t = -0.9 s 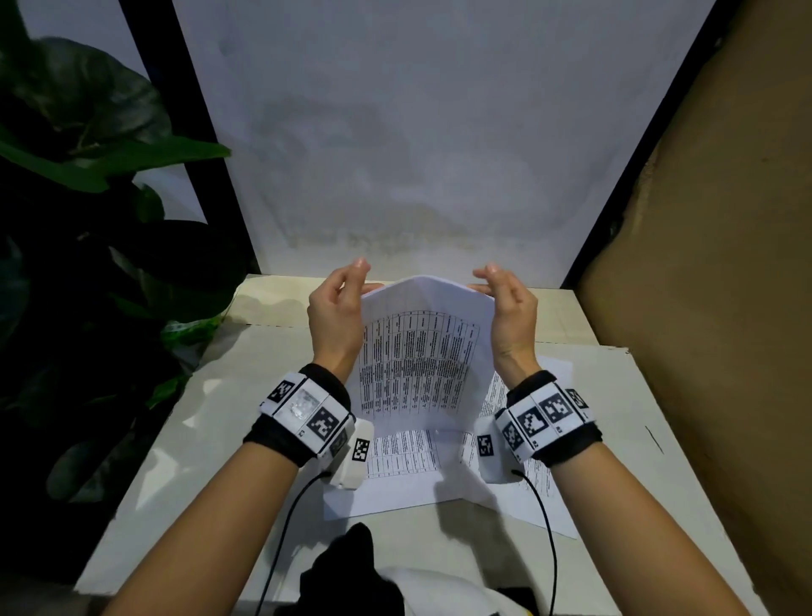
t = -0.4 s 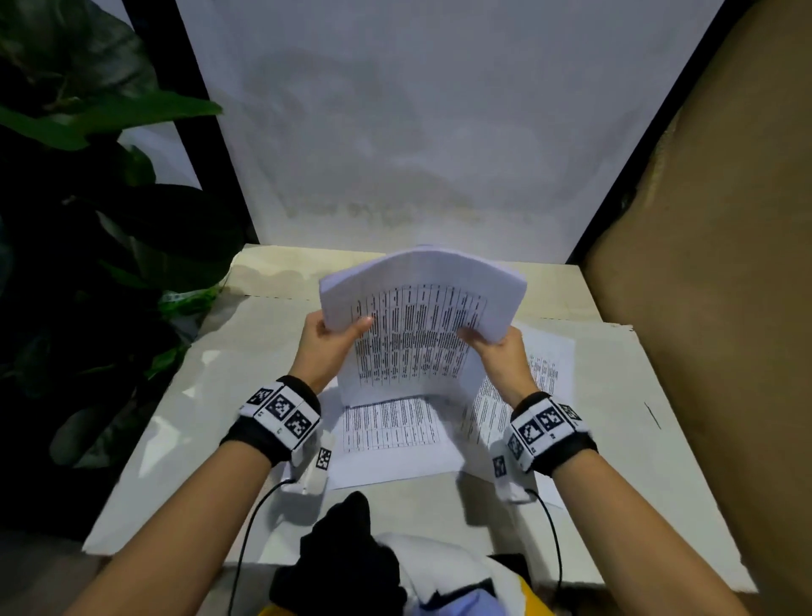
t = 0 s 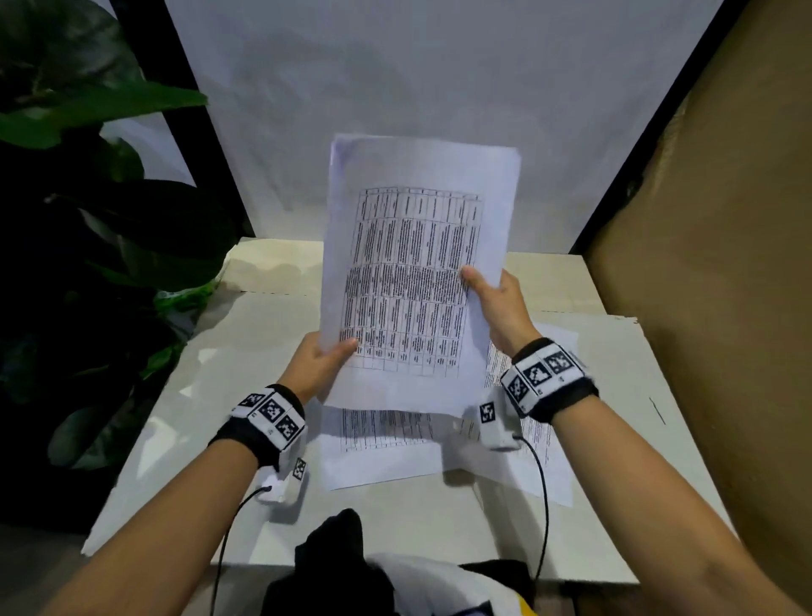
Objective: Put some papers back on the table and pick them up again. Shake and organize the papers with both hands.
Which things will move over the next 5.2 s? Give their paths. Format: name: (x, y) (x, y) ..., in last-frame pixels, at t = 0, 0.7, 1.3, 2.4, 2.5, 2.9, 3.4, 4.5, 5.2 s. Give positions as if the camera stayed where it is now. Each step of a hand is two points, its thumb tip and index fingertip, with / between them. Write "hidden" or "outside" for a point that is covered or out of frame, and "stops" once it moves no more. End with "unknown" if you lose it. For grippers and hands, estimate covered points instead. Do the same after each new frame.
thick stack of printed papers: (414, 277) (341, 357) (335, 348) (413, 257) (414, 245) (427, 318) (428, 331) (431, 323) (402, 279)
loose printed sheets: (457, 438) (476, 385) (448, 317) (435, 236) (436, 223) hidden hidden hidden hidden
left hand: (359, 338)/(350, 357) (311, 403)/(290, 409) (298, 397)/(293, 400) (350, 283)/(366, 276) (361, 294)/(360, 273) (378, 302)/(360, 289) (367, 242)/(381, 242) (402, 292)/(384, 275) (350, 326)/(346, 329)
right hand: (465, 264)/(462, 261) (490, 422)/(531, 401) (478, 367)/(482, 361) (470, 306)/(476, 293) (467, 305)/(473, 291) (465, 311)/(478, 311) (503, 239)/(486, 266) (463, 319)/(471, 299) (437, 297)/(440, 292)

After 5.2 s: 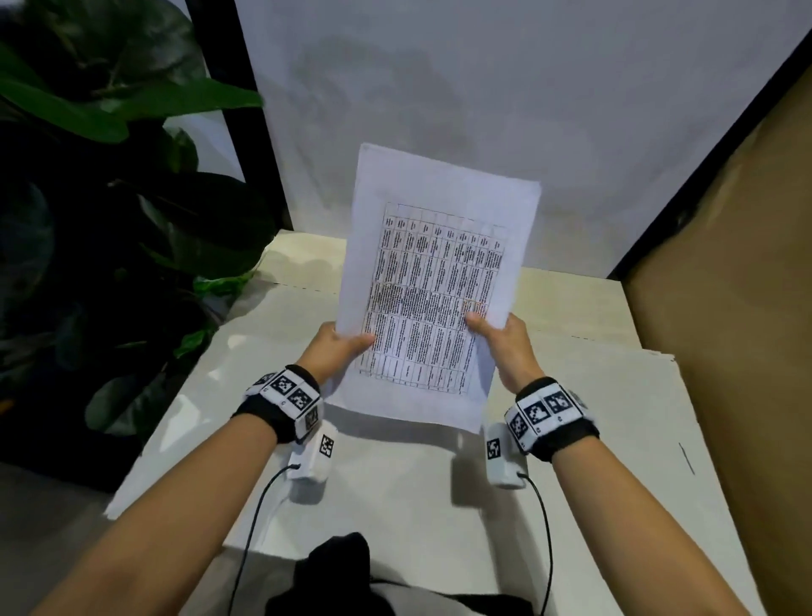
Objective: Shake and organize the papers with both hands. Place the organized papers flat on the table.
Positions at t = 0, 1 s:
thick stack of printed papers: (431, 292) (342, 374)
left hand: (375, 333)/(370, 335) (276, 409)/(278, 385)
right hand: (465, 314)/(468, 309) (379, 431)/(399, 418)

